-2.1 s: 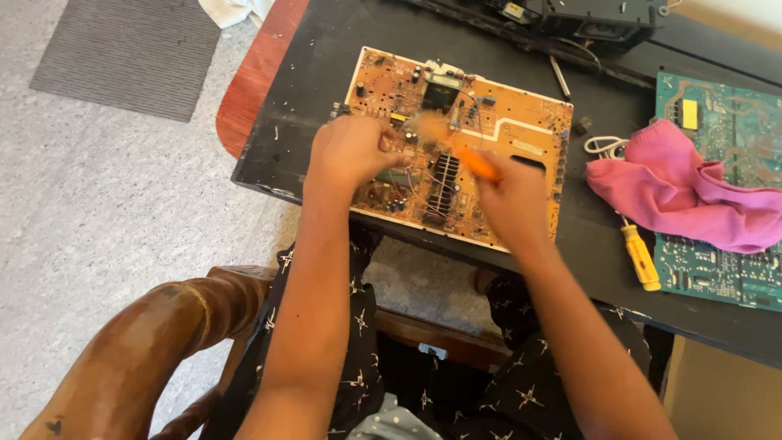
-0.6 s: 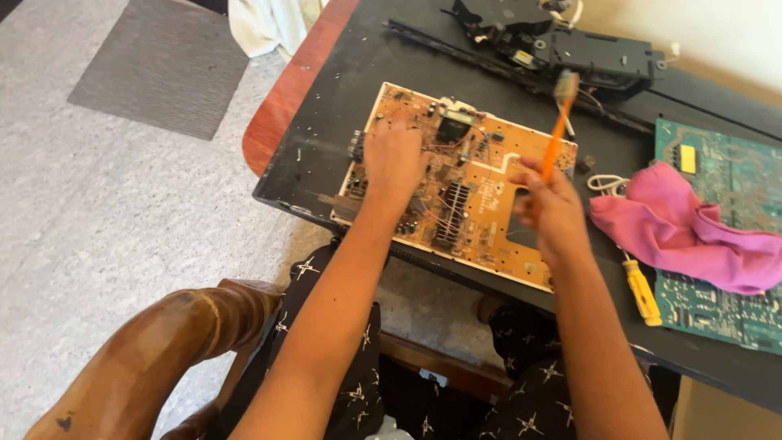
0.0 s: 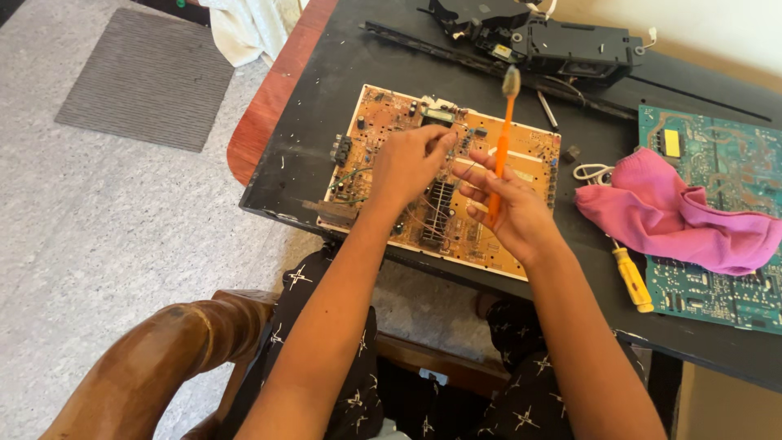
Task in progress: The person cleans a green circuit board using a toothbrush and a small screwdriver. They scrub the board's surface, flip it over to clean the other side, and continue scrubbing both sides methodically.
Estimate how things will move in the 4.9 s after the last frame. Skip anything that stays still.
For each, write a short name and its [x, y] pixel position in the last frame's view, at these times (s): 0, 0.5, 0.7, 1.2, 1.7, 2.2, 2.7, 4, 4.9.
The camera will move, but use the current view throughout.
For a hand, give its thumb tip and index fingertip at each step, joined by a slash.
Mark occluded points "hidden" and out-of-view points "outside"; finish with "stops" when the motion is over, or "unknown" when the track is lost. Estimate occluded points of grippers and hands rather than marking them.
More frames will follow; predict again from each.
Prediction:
orange toothbrush: [503, 144] [538, 139] [537, 139] [510, 138] [500, 137] [534, 145] [530, 130] [511, 173] [489, 168]
left hand: [452, 133]/[451, 133] [479, 153]/[467, 121] [478, 151]/[466, 153] [475, 166]/[466, 146] [475, 179]/[489, 153] [494, 200]/[496, 190] [492, 205]/[492, 199] [414, 227]/[423, 201] [432, 227]/[427, 214]
right hand: [491, 171]/[472, 155] [518, 171]/[500, 152] [517, 174]/[501, 157] [496, 185]/[490, 171] [489, 172]/[492, 156] [514, 163]/[519, 147] [506, 167]/[524, 137] [504, 197]/[490, 201] [499, 203]/[493, 191]

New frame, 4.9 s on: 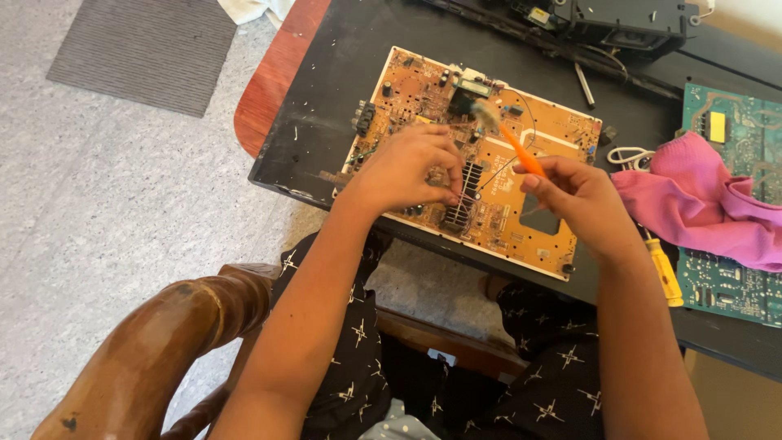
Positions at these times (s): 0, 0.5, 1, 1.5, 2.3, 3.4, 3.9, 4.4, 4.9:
orange toothbrush: [516, 145] [487, 167] [552, 147] [509, 174] [505, 176] [514, 177] stops
left hand: [452, 209]/[447, 194] [462, 205]/[449, 186] [445, 213]/[453, 189] [465, 212]/[444, 208] [478, 174]/[473, 160] [471, 185]/[475, 144] [463, 178]/[473, 149] stops
right hand: [525, 184]/[518, 170] [492, 205]/[490, 196] [572, 185]/[560, 166] [538, 194]/[529, 171] [543, 197]/[534, 177] [549, 199]/[540, 179] [540, 194]/[534, 174] [548, 200]/[541, 180] [539, 195]/[530, 178]

